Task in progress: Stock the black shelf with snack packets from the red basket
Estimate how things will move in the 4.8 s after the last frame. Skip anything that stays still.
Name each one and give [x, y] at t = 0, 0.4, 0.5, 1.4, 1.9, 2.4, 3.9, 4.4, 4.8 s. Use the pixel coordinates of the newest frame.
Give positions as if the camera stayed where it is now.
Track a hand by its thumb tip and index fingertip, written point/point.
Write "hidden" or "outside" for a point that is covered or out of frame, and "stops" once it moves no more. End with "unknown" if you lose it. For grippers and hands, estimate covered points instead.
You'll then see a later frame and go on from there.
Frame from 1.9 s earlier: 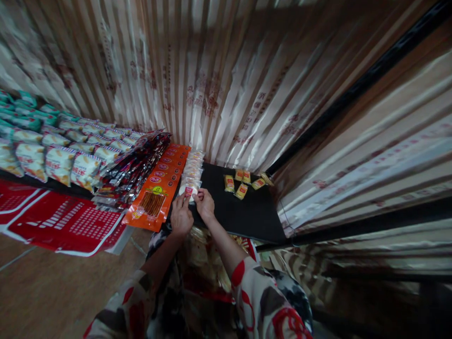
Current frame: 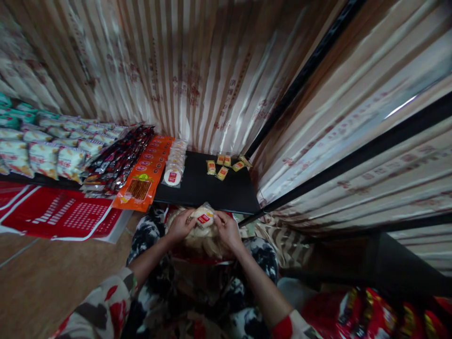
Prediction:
white rice cracker packet with red label: [203, 218] [196, 201] [193, 199] [173, 181] stops
white rice cracker packet with red label: hidden hidden hidden hidden hidden hidden [213, 191] [202, 170] [200, 150]
left hand: [195, 218]/[196, 211] [187, 207]/[188, 206] [185, 205]/[185, 203] [170, 196]/[172, 185] [186, 219]/[188, 219] [186, 219]/[188, 217] [205, 191]/[205, 184] [196, 173]/[195, 163] [203, 156]/[203, 153]
right hand: [215, 216]/[210, 213] [200, 206]/[201, 204] [197, 204]/[197, 203] [177, 183]/[178, 181] [200, 219]/[199, 215] [196, 212]/[196, 214] [218, 194]/[216, 194] [205, 175]/[205, 176] [205, 154]/[206, 152]

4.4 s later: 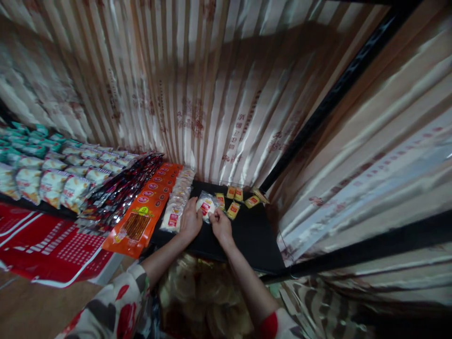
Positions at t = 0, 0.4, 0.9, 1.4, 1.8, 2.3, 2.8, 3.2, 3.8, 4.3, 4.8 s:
white rice cracker packet with red label: [206, 207] [206, 183] stops
white rice cracker packet with red label: hidden hidden hidden hidden hidden [185, 271] [187, 274] [205, 277] [207, 259] [208, 210] [204, 186]
small yellow snack packet: [233, 210] [233, 210] [233, 210] [239, 209] [241, 213] [243, 219] stops
left hand: [199, 210]/[199, 198] [209, 189]/[210, 185] [208, 185]/[209, 184] [214, 199]/[215, 197] [213, 247]/[220, 244] [174, 272]/[174, 254] [174, 268]/[179, 259] [190, 276]/[193, 263] [197, 249]/[202, 234] [200, 225]/[205, 211] [202, 202]/[205, 191]
right hand: [210, 213]/[210, 214] [212, 186]/[213, 184] [210, 183]/[212, 182] [218, 205]/[217, 201] [226, 216]/[224, 211] [194, 270]/[191, 257] [201, 273]/[194, 270] [220, 280]/[213, 273] [216, 259]/[213, 256] [213, 211]/[211, 212] [209, 189]/[208, 190]

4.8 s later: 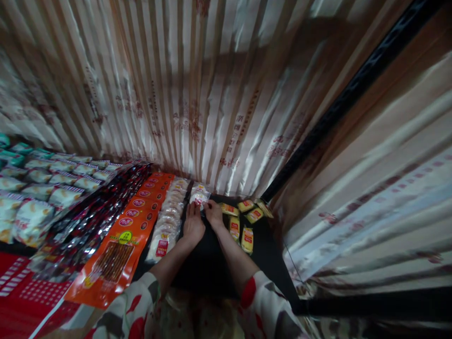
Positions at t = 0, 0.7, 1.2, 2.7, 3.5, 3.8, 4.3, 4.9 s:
white rice cracker packet with red label: hidden hidden hidden outside [188, 318] [195, 267] [197, 216] [196, 204]
left hand: [197, 220]/[200, 206] [203, 221]/[205, 213] [182, 320]/[193, 311] [168, 333]/[175, 322] [170, 315]/[184, 294] [183, 289]/[196, 267] [195, 238]/[199, 220] [196, 225]/[197, 210]
right hand: [205, 202]/[203, 204] [207, 211]/[207, 204] [199, 305]/[188, 296] outside [200, 315]/[201, 301] [202, 266]/[203, 262] [204, 217]/[204, 216] [204, 208]/[206, 206]

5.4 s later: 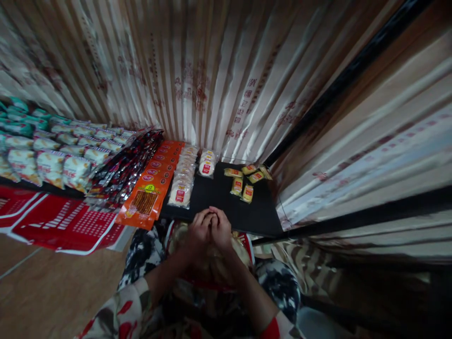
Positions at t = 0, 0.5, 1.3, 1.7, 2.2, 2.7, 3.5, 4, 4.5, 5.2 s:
white rice cracker packet with red label: hidden hidden [209, 238] [215, 220] [213, 191] [207, 174] stops
white rice cracker packet with red label: hidden hidden hidden hidden hidden hidden hidden hidden [213, 252] [213, 240]
left hand: [209, 225]/[214, 215] [182, 251]/[188, 236] [197, 235]/[197, 220] [205, 222]/[207, 214] [208, 201]/[207, 185] [207, 191]/[210, 179] [217, 238]/[223, 234] [211, 258]/[215, 247] [205, 248]/[209, 249] [203, 225]/[204, 229]
right hand: [215, 216]/[208, 210] [197, 256]/[190, 242] [220, 236]/[213, 233] [226, 222]/[218, 217] [220, 193]/[217, 192] [214, 177]/[213, 176] [221, 216]/[215, 213] [220, 251]/[214, 244] [222, 252]/[212, 243] [221, 235]/[220, 232]

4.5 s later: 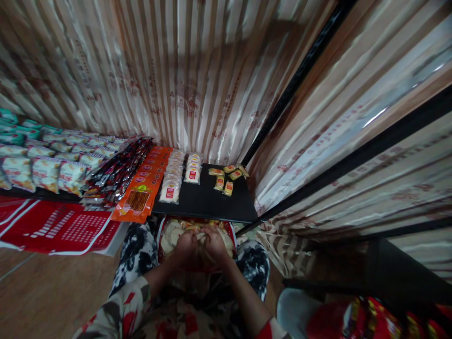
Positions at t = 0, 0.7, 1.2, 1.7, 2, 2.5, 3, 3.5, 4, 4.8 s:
white rice cracker packet with red label: [201, 238] [199, 224] [195, 208] [198, 192] [195, 180] stops
white rice cracker packet with red label: hidden hidden hidden hidden hidden hidden hidden [178, 236] [185, 230] [196, 204]
left hand: [194, 236]/[197, 237] [190, 213]/[192, 218] [194, 207]/[194, 208] [192, 197]/[190, 186] [194, 197]/[195, 186] [193, 196]/[193, 185] [191, 226]/[197, 225] [172, 245]/[174, 232] [177, 233]/[179, 222] [187, 212]/[188, 203]
right hand: [208, 238]/[200, 232] [205, 220]/[205, 219] [205, 212]/[210, 204] [203, 192]/[202, 192] [200, 180]/[200, 181] [198, 180]/[200, 179] [199, 210]/[196, 207] [182, 245]/[178, 231] [185, 235]/[184, 229] [201, 206]/[200, 208]

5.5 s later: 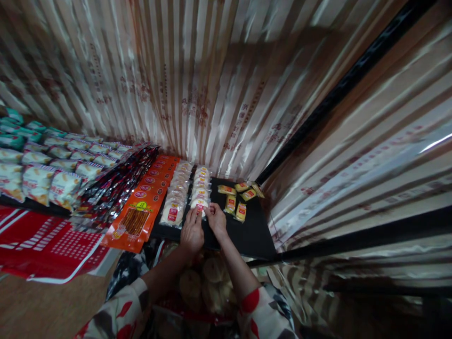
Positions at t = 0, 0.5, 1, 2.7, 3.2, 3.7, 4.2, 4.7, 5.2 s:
white rice cracker packet: hidden hidden hidden hidden hidden hidden [171, 261] [174, 271] [183, 272]
left hand: [198, 228]/[202, 211] [199, 223]/[204, 209] [204, 216]/[208, 207] [200, 215]/[206, 207] [201, 215]/[204, 208] [197, 237]/[205, 234] [163, 278]/[166, 260] [165, 275]/[172, 267] [174, 282]/[181, 266]
right hand: [205, 207]/[207, 207] [205, 204]/[207, 205] [218, 190]/[214, 187] [213, 180]/[210, 176] [213, 193]/[212, 187] [213, 211]/[211, 204] [179, 273]/[175, 258] [171, 276]/[172, 260] [185, 272]/[182, 264]

